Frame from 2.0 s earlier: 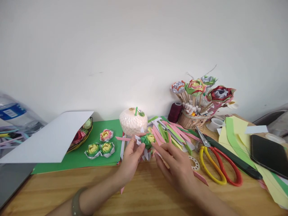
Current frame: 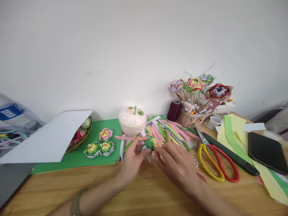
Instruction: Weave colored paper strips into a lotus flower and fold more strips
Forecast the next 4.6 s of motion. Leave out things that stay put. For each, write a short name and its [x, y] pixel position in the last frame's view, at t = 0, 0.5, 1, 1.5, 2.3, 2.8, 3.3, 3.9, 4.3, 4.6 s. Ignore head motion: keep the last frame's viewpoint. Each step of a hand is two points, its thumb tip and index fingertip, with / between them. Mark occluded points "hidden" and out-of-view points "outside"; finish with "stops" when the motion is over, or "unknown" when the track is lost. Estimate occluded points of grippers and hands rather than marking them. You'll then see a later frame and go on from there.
left hand: [151, 148]/[149, 138] [145, 141]/[147, 133] [148, 144]/[147, 137] stops
right hand: [158, 149]/[156, 153] [158, 148]/[155, 147] [159, 147]/[155, 149] [157, 147]/[153, 150] [155, 145]/[158, 156] [158, 146]/[154, 151] [154, 148]/[156, 154] [154, 149]/[155, 157] stops

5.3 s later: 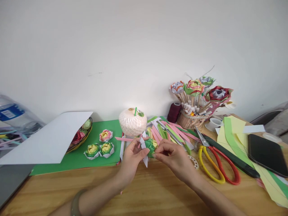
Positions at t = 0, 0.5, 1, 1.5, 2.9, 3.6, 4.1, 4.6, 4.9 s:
green and yellow paper lotus with white strip ends: [150, 148] [149, 146] [151, 148] [148, 144] [149, 144] [149, 147] [155, 143] [150, 143] [150, 143]
left hand: [149, 147]/[147, 138] [148, 144]/[145, 137] [150, 148]/[148, 139] [145, 142]/[145, 136] [145, 142]/[147, 137] [143, 140]/[151, 143] [152, 154]/[147, 135] [152, 149]/[148, 133] [152, 152]/[148, 134]
right hand: [153, 153]/[155, 158] [154, 151]/[153, 157] [154, 154]/[156, 159] [157, 150]/[151, 147] [160, 153]/[154, 148] [160, 150]/[155, 147] [162, 142]/[162, 148] [157, 148]/[157, 151] [157, 148]/[156, 153]

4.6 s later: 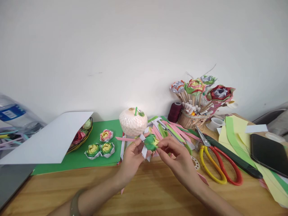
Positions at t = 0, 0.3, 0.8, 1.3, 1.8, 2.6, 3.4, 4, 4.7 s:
left hand: [152, 149]/[149, 133] [153, 152]/[149, 134] [152, 152]/[149, 136] [152, 153]/[149, 137] [150, 155]/[149, 139] [148, 153]/[147, 138] [150, 155]/[148, 139] [149, 156]/[147, 140] [150, 154]/[146, 137]
right hand: [158, 148]/[157, 151] [157, 148]/[157, 153] [159, 150]/[157, 155] [160, 150]/[157, 151] [159, 151]/[158, 157] [162, 148]/[157, 154] [158, 148]/[157, 155] [156, 152]/[157, 155] [158, 149]/[155, 154]

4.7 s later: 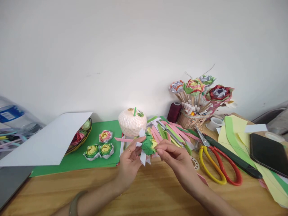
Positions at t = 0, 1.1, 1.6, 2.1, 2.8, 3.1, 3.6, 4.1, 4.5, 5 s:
left hand: [149, 154]/[145, 138] [146, 155]/[145, 140] [147, 157]/[146, 142] [147, 155]/[145, 140] [147, 153]/[143, 139] [147, 149]/[141, 137] [145, 147]/[140, 133] [143, 143]/[145, 137] [141, 142]/[146, 138] [145, 147]/[140, 131]
right hand: [157, 150]/[154, 155] [159, 152]/[154, 157] [157, 154]/[160, 163] [157, 152]/[157, 159] [160, 150]/[155, 150] [162, 154]/[153, 146] [162, 151]/[154, 145] [158, 149]/[156, 146] [157, 149]/[158, 154] [159, 146]/[158, 152]

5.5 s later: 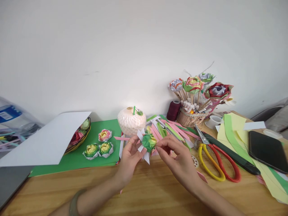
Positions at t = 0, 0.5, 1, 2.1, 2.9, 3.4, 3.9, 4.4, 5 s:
green and yellow paper lotus with white strip ends: [148, 142] [149, 143] [150, 145] stops
left hand: [145, 147]/[143, 134] [148, 149]/[144, 135] [148, 152]/[145, 139] [145, 152]/[142, 142] [147, 155]/[147, 140] [148, 155]/[150, 141] [148, 154]/[149, 140] [150, 158]/[151, 144] [149, 155]/[151, 142]
right hand: [158, 147]/[157, 152] [157, 147]/[156, 150] [161, 148]/[157, 151] [159, 148]/[153, 148] [155, 150]/[153, 156] [153, 152]/[157, 157] [156, 148]/[154, 154] [156, 152]/[158, 157] [156, 150]/[155, 154]

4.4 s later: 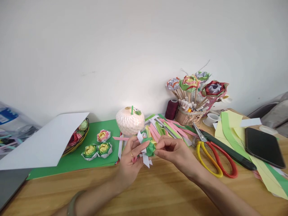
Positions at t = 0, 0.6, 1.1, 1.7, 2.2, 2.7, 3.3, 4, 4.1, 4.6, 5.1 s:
left hand: [149, 156]/[149, 143] [148, 153]/[149, 140] [146, 151]/[146, 140] [144, 150]/[143, 139] [145, 149]/[142, 137] [144, 144]/[144, 134] [141, 142]/[138, 130] [145, 150]/[136, 140] [145, 150]/[135, 143] [147, 154]/[144, 143] [144, 155]/[150, 154]
right hand: [154, 151]/[157, 155] [154, 149]/[153, 152] [155, 146]/[153, 147] [158, 149]/[152, 144] [158, 151]/[150, 144] [156, 144]/[154, 146] [156, 146]/[155, 154] [154, 144]/[156, 153] [154, 143]/[156, 153] [153, 146]/[154, 153] [157, 149]/[154, 152]

